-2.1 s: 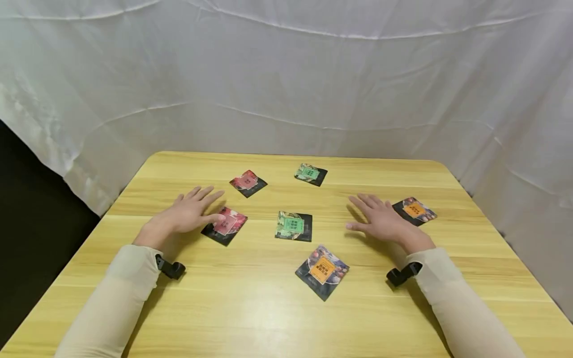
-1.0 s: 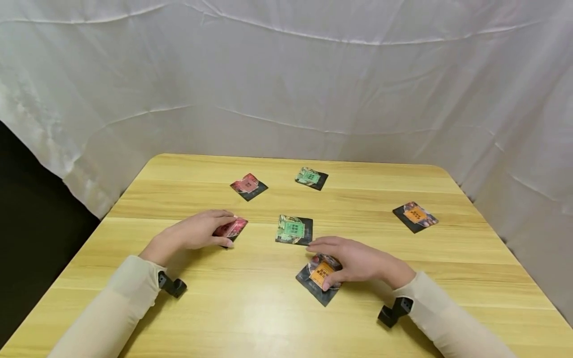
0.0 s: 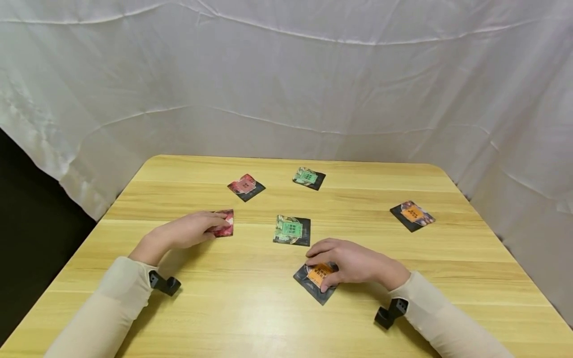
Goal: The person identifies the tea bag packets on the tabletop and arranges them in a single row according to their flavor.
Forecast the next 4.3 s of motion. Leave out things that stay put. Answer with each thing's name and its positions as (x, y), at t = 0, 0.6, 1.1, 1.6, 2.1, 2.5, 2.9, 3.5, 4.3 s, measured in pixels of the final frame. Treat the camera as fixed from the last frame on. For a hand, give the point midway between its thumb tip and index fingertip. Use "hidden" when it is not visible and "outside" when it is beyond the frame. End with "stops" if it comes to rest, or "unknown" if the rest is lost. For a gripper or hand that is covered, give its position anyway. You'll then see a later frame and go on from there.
red tea bag packet: (218, 224) (213, 225) (209, 225) (204, 221) (201, 218) stops
left hand: (224, 229) (228, 230) (218, 222) (213, 219) (207, 218) stops

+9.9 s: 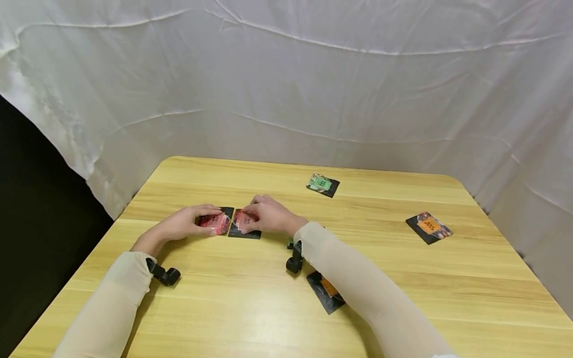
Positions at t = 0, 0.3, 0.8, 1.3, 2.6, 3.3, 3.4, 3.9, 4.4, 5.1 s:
left hand: (221, 222) (220, 220) (212, 215) (215, 212) (219, 216) (222, 214) (220, 216) (223, 219) stops

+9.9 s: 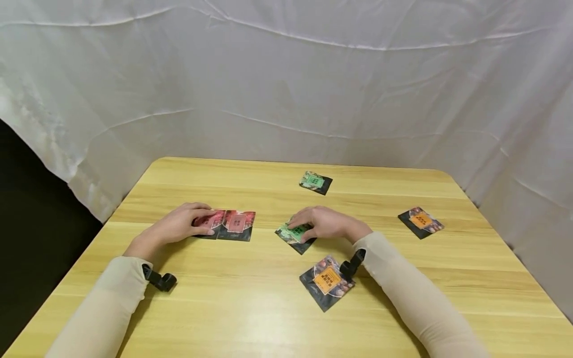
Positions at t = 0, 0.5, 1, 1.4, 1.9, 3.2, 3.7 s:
green tea bag packet: (297, 235) (296, 234) (286, 230) (279, 228) (273, 228) stops
right hand: (294, 234) (290, 231) (280, 227) (274, 224) (268, 224) (273, 215) (287, 203)

